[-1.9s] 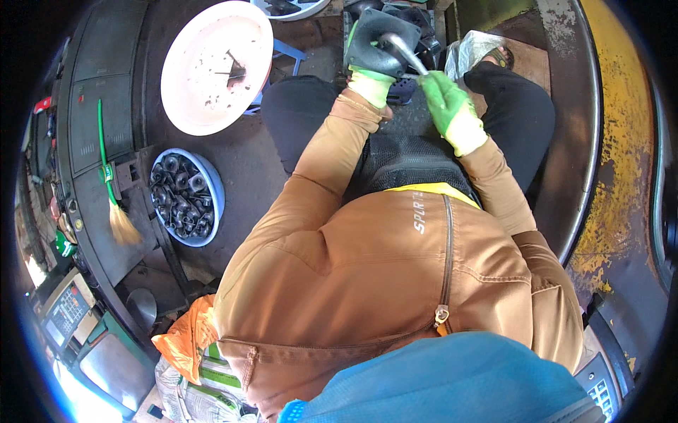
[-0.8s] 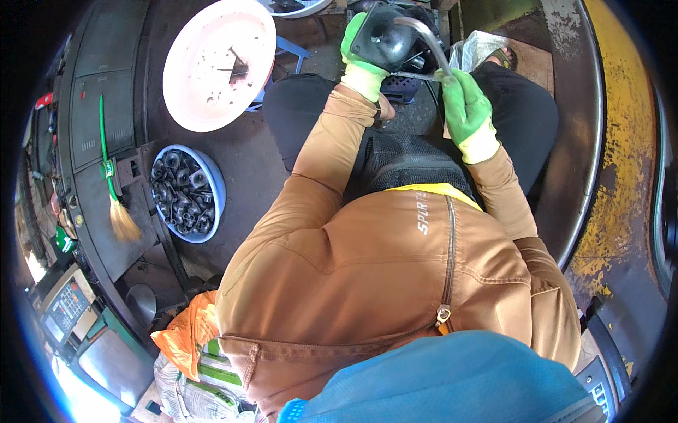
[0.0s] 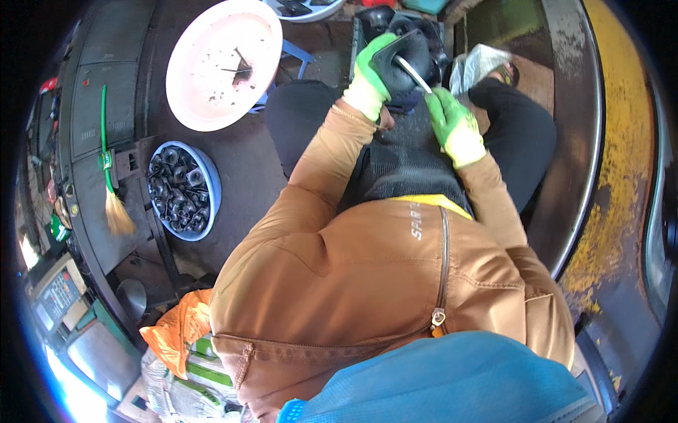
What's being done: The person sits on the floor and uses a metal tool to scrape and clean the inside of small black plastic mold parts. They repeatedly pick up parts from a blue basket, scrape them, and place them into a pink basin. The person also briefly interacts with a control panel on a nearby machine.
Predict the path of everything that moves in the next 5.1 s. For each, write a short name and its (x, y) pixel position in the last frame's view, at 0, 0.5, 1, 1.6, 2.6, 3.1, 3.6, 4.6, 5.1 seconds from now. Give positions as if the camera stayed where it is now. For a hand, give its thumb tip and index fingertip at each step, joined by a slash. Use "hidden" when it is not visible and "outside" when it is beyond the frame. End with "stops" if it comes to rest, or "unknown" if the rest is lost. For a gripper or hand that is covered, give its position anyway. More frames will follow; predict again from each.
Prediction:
bent metal scraping tool: (415, 76) (463, 61) (467, 64) (471, 66) (424, 64) (407, 64) (416, 56) (409, 105) (382, 81)
black plastic horn-shaped part: (402, 61) outside outside outside hidden hidden hidden hidden hidden
black plastic horn-shaped part: (374, 20) (374, 20) (374, 20) (382, 19) (392, 45) (381, 50) (381, 50) (375, 60) (331, 47)
yellow sliding machine door with window: (639, 185) (639, 185) (639, 185) (639, 185) (639, 185) (639, 185) (639, 185) (639, 185) (638, 217)
left hand: (418, 62)/(411, 37) (321, 1)/outside outside (378, 15)/(373, 9) (404, 58)/(393, 36) (396, 61)/(389, 45) (391, 59)/(382, 43) (369, 46)/(381, 41) (331, 40)/(338, 32)
right hand: (433, 108)/(429, 96) (466, 90)/(448, 92) (469, 90)/(450, 91) (467, 87)/(455, 85) (427, 81)/(428, 74) (414, 78)/(416, 79) (419, 75)/(420, 73) (606, 193)/(620, 179) unknown

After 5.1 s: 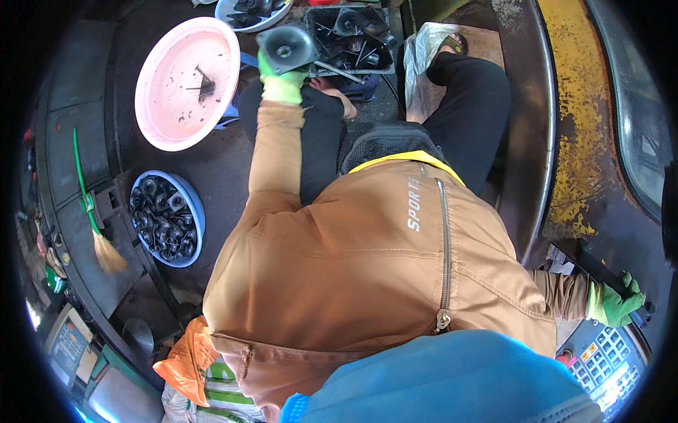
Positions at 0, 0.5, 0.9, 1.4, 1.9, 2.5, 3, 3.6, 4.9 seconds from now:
bent metal scraping tool: (337, 71) (342, 90) hidden hidden hidden hidden hidden hidden (352, 94)
black plastic horn-shaped part: (285, 49) (304, 57) hidden hidden hidden (305, 58) (369, 49) (369, 48) (322, 60)
black plastic horn-shaped part: hidden hidden hidden hidden hidden hidden (218, 35) (216, 71) (216, 71)
yellow sliding machine door with window: (609, 143) (600, 54) hidden hidden hidden hidden hidden hidden hidden
left hand: (284, 42)/(290, 34) (301, 49)/(313, 45) unknown

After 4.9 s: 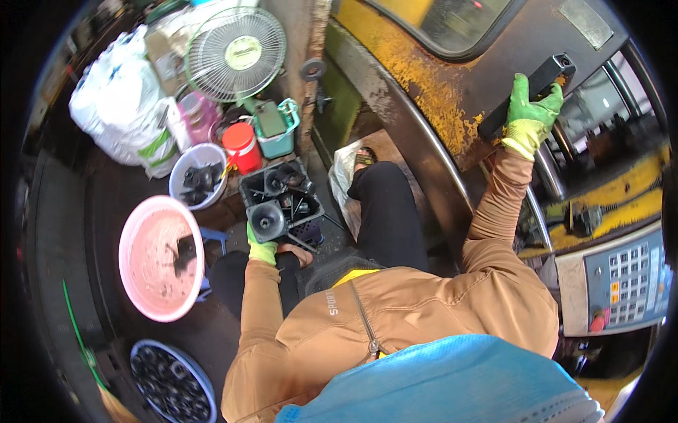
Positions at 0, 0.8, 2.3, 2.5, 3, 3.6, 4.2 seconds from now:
bent metal scraping tool: (300, 242) (296, 253) (299, 261) stops
black plastic horn-shaped part: (266, 221) (263, 234) stops
yellow sliding machine door with window: (466, 58) (535, 142) (526, 151) (526, 153) (528, 155) (523, 143) (519, 143)
left hand: (265, 213)/(267, 207) (277, 228)/(271, 221) (282, 241)/(277, 229) (279, 234)/(275, 223) stops
right hand: (514, 74)/(544, 80) (597, 206)/(624, 215) (599, 215)/(623, 209) (599, 214)/(622, 209) stops

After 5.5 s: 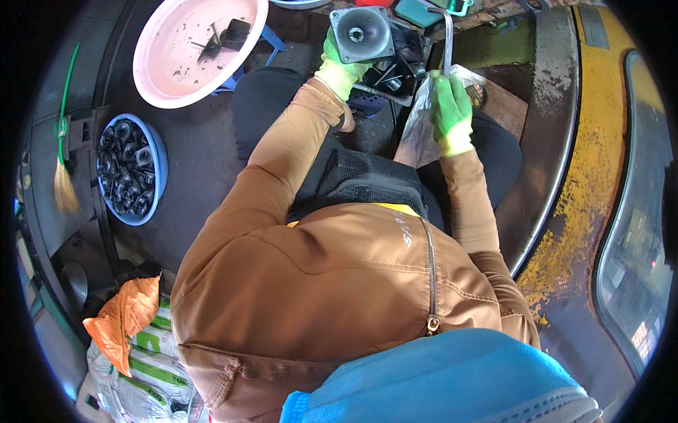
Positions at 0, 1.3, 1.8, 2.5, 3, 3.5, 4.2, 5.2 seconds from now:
bent metal scraping tool: (448, 51) (414, 69) (401, 73) (409, 72) (402, 71) (406, 69) (394, 73) (393, 75)
black plastic horn-shaped part: (360, 34) (384, 43) (384, 44) (397, 50) (397, 47) (389, 46) (391, 51) (384, 55)
left hand: (384, 42)/(378, 21) (397, 41)/(396, 32) (386, 44)/(383, 30) (406, 51)/(402, 46) (404, 53)/(400, 43) (395, 52)/(392, 34) (401, 55)/(395, 37) (377, 38)/(384, 38)
right hand: (441, 79)/(431, 76) (420, 97)/(422, 84) (413, 101)/(414, 90) (416, 99)/(420, 84) (411, 99)/(416, 86) (415, 98)/(417, 86) (410, 101)/(412, 89) (407, 105)/(411, 93)

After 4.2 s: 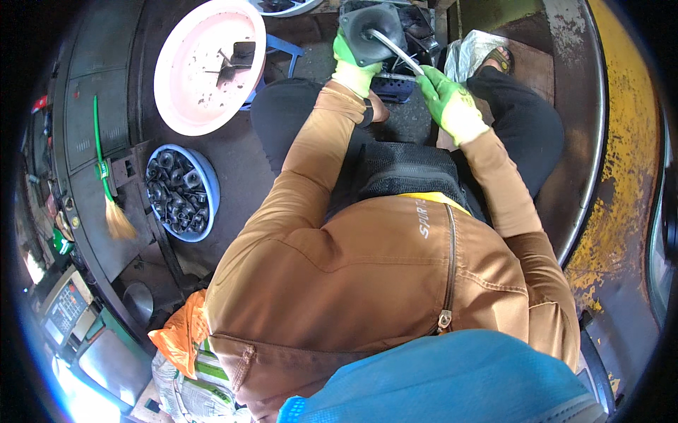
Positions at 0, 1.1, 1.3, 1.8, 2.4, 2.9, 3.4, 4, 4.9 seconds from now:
bent metal scraping tool: (400, 54) (400, 56) (408, 49) (409, 48) (398, 55) (503, 34) (512, 29) (476, 14) (403, 46)
black plastic horn-shaped part: (372, 35) (371, 40) (360, 36) (362, 35) (370, 39) outside outside outside hidden
black plastic horn-shaped part: hidden hidden hidden hidden hidden hidden (392, 25) (412, 6) (376, 30)
left hand: (400, 34)/(387, 17) (372, 24)/(380, 21) (369, 20)/(374, 15) (375, 23)/(381, 19) (388, 30)/(384, 19) (310, 7)/(292, 1) (394, 14)/(394, 3) (400, 7)/outside (391, 35)/(377, 21)
right hand: (424, 79)/(425, 66) (423, 84)/(424, 70) (428, 80)/(427, 63) (427, 79)/(428, 64) (421, 81)/(423, 69) (494, 79)/(491, 63) (508, 66)/(487, 55) (460, 26)/(453, 31) (413, 69)/(417, 61)

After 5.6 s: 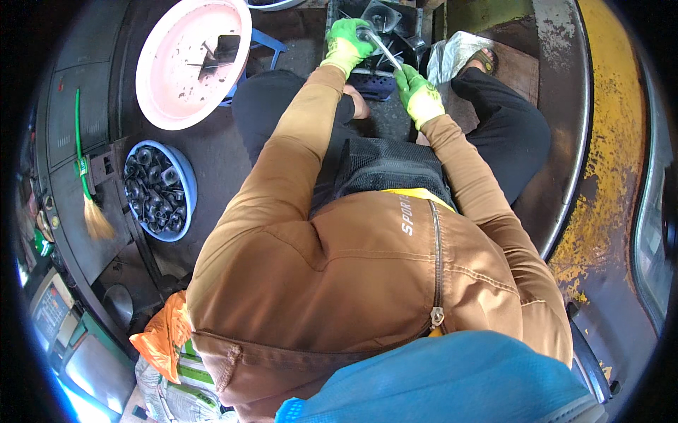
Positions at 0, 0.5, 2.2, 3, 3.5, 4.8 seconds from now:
bent metal scraping tool: (387, 53) (395, 35) (391, 38) (407, 33) (416, 31) (401, 34)
black plastic horn-shaped part: (364, 35) (362, 31) (368, 18) (356, 18) stops
left hand: (376, 40)/(368, 29) (376, 37)/(363, 25) (376, 19)/(384, 13) (383, 22)/(375, 3) (378, 18)/(373, 8) (372, 12)/outside
right hand: (397, 72)/(400, 65) (402, 63)/(406, 53) (410, 71)/(411, 52) (418, 70)/(419, 47) (417, 73)/(422, 48) (412, 71)/(410, 49)

